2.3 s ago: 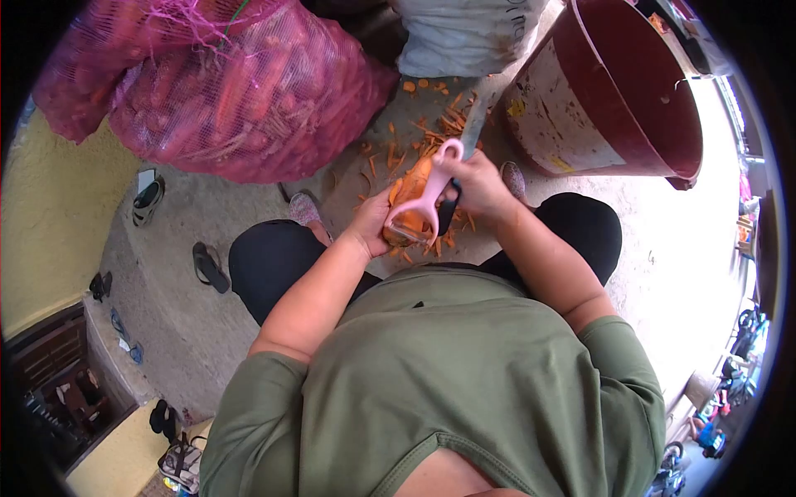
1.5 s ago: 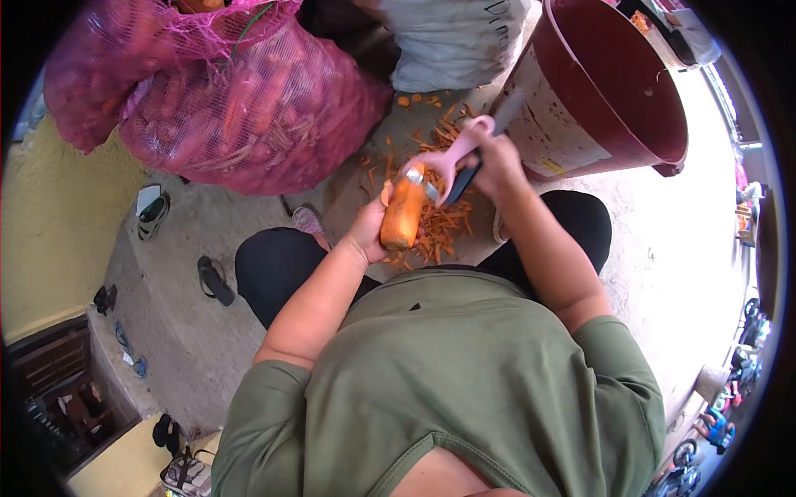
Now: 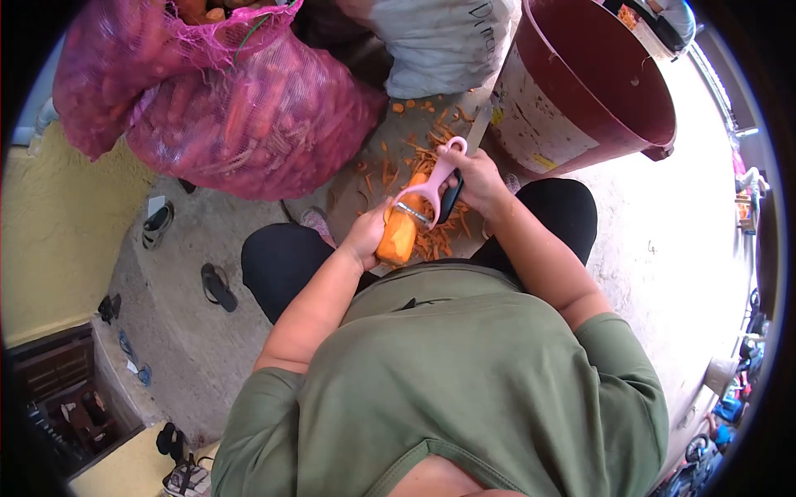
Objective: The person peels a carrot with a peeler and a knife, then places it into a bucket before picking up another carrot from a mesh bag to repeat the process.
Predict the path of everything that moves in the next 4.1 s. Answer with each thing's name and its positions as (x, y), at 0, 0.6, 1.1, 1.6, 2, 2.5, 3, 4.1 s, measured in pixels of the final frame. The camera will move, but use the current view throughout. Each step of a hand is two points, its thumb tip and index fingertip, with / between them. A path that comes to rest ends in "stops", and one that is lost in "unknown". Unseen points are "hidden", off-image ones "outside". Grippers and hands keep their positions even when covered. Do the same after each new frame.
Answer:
large notched carrot: (403, 224) (403, 223) (402, 215) (406, 215) (393, 207) (392, 209) (396, 209) (400, 215)
pink peeler: (432, 184) (471, 145) (455, 155) (459, 147) (441, 197) (436, 204) (429, 204) (469, 227)
black-handled knife: (466, 159) (503, 144) (488, 146) (496, 142) (432, 192) (428, 202) (427, 201) (435, 197)
left hand: (386, 194)/(410, 205) (391, 210)/(414, 212) (399, 206)/(415, 206) (402, 211)/(418, 208) (407, 217)/(406, 199) (407, 219)/(405, 201) (411, 220)/(409, 201) (412, 233)/(415, 210)
right hand: (442, 150)/(446, 156) (490, 123)/(488, 129) (474, 126)/(473, 135) (483, 121)/(479, 129) (433, 203)/(438, 199) (433, 211)/(437, 209) (424, 213)/(427, 210) (440, 231)/(433, 220)

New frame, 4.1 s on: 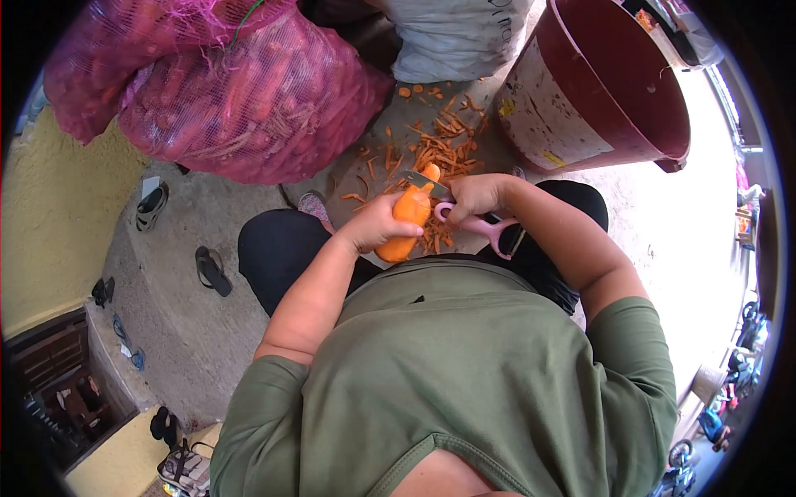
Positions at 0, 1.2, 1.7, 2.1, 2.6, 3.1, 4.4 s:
large notched carrot: (409, 211) (411, 206) (400, 189) (400, 189) (397, 187) (404, 187) (393, 178)
pink peeler: (480, 226) (468, 228) (452, 214) (457, 221) (451, 197) (447, 209) (453, 208)
black-handled knife: (446, 193) (435, 196) (435, 187) (435, 180) (436, 171) (426, 188) (424, 181)
left hand: (422, 232)/(425, 206) (419, 227)/(412, 205) (410, 210)/(398, 194) (409, 212)/(392, 193) (414, 200)/(409, 181) (419, 207)/(415, 185) (411, 196)/(404, 176)
right hand: (450, 230)/(442, 216) (436, 233)/(435, 227) (436, 208)/(445, 203) (431, 205)/(442, 205) (428, 192)/(437, 192) (427, 201)/(435, 198) (428, 200)/(435, 195)

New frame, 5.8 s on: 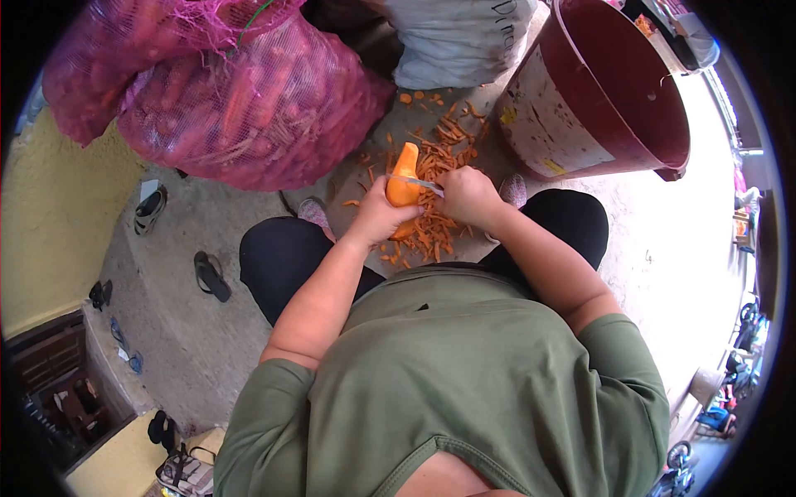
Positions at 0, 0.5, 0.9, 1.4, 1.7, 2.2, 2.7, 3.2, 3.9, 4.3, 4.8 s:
large notched carrot: (402, 185) (415, 204) (404, 187) (420, 184) (416, 208) (407, 203) (392, 198) (400, 194) (402, 202) stops
pink peeler: (464, 211) (456, 145) (472, 139) (456, 153) (447, 171) (482, 170) (462, 237) (466, 220) (458, 217) (456, 214) hidden
black-handled knife: (439, 189) (487, 123) (508, 132) (463, 164) (453, 152) (462, 174) (471, 198) (452, 198) (431, 191) stops
left hand: (421, 209)/(407, 184) (426, 229)/(425, 196) (416, 192)/(412, 170) (375, 179)/(411, 161) (436, 225)/(433, 200) (422, 224)/(414, 198) (410, 210)/(401, 189) (414, 211)/(403, 187) (415, 217)/(405, 196) (420, 224)/(415, 208) (418, 222)/(406, 201)
right hand: (439, 197)/(440, 191) (463, 110)/(465, 119) (493, 109)/(491, 121) (442, 147)/(436, 155) (425, 156)/(434, 160) (464, 141)/(470, 146) (453, 213)/(454, 217) (448, 216)/(460, 213) (441, 214)/(449, 209) (445, 208)/(450, 202) (455, 218)/(459, 210)

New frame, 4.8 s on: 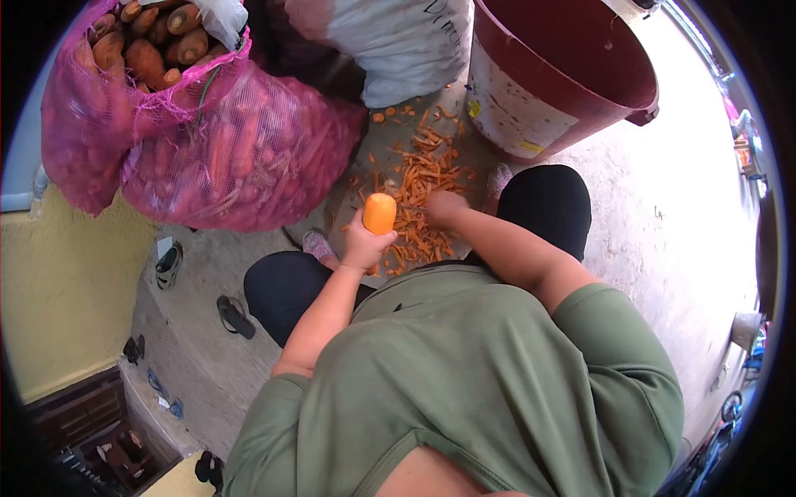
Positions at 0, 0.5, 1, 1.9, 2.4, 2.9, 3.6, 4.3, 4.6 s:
large notched carrot: (378, 220) (373, 211) (371, 213) (369, 216) (370, 213) (374, 212) outside hidden hidden
small tapered carrot: hidden hidden hidden hidden hidden hidden hidden (130, 74) (348, 208)
pink peeler: hidden hidden hidden hidden (403, 206) (400, 204) (459, 201) (447, 196) (421, 170)
black-handled knife: (398, 201) (397, 203) (405, 202) (405, 197) (396, 205) (400, 206) hidden hidden (444, 140)
left hand: (393, 231)/(379, 214) (383, 216)/(372, 197) (394, 222)/(386, 201) (391, 226)/(382, 201) (388, 231)/(379, 201) (377, 223)/(366, 200) outside (108, 82)/(97, 75) (326, 176)/(347, 181)
right hand: (433, 220)/(437, 212) (409, 218)/(415, 213) (416, 219)/(421, 213) (424, 213)/(429, 206) (408, 221)/(411, 213) (412, 220)/(415, 211) (444, 195)/(455, 193) (428, 181)/(437, 184) (422, 141)/(424, 149)

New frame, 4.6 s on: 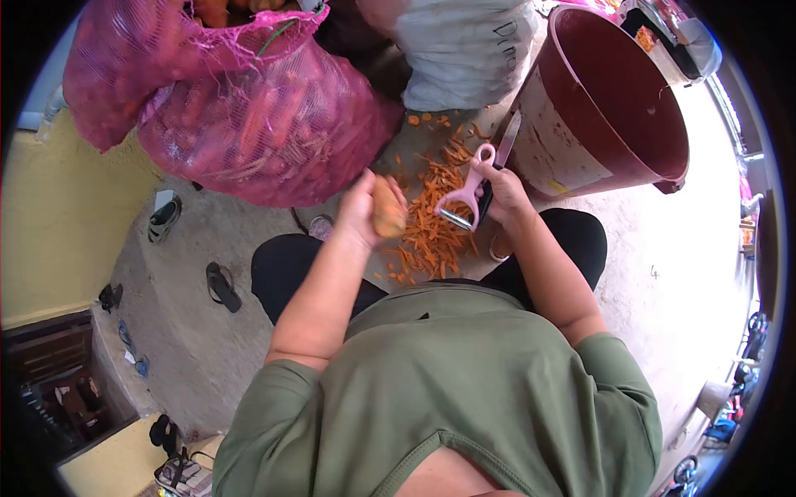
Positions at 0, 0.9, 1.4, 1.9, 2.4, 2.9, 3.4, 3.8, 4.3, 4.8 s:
small tapered carrot: (387, 207) (418, 235) stops
pink peeler: (468, 189) (433, 217) (447, 193) (457, 176) (451, 193) (445, 189) (470, 171) (466, 172) (459, 180) (457, 179)
black-handled knife: (498, 165) (465, 182) (480, 175) (491, 165) (481, 175) (478, 172) (501, 167) (498, 167) (492, 172) (489, 170)
left hand: (372, 170)/(392, 180) (414, 206)/(434, 212) (412, 213)/(429, 218) (406, 210)/(425, 217) (408, 211)/(428, 221) (406, 213)/(426, 221) (407, 210)/(428, 217) (407, 215)/(429, 222) (413, 218)/(432, 224) (408, 210)/(427, 218)
right hand: (476, 161)/(475, 168) (443, 185)/(438, 193) (461, 168)/(458, 176) (474, 154)/(470, 162) (465, 167)/(461, 173) (459, 168)/(456, 174) (486, 153)/(481, 158) (479, 156)/(474, 162) stops

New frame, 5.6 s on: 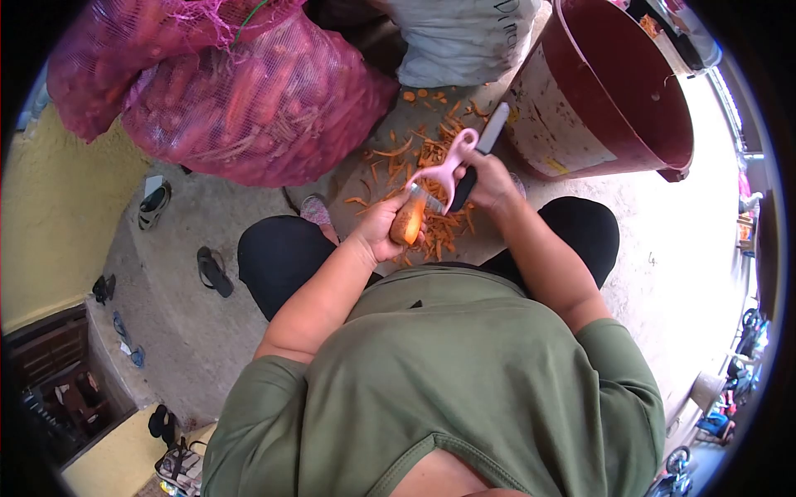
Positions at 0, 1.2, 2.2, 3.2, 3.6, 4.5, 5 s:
pink peeler: (445, 170) (425, 198) (431, 195) (453, 162) (464, 150) stops
black-handled knife: (479, 155) (461, 165) (466, 163) (488, 149) (498, 149) stops
right hand: (463, 145)/(456, 153) (440, 165)/(435, 172) (447, 161)/(440, 169) (471, 139)/(464, 145) (480, 136)/(476, 140) (489, 133)/(481, 139) (478, 137)/(473, 142)

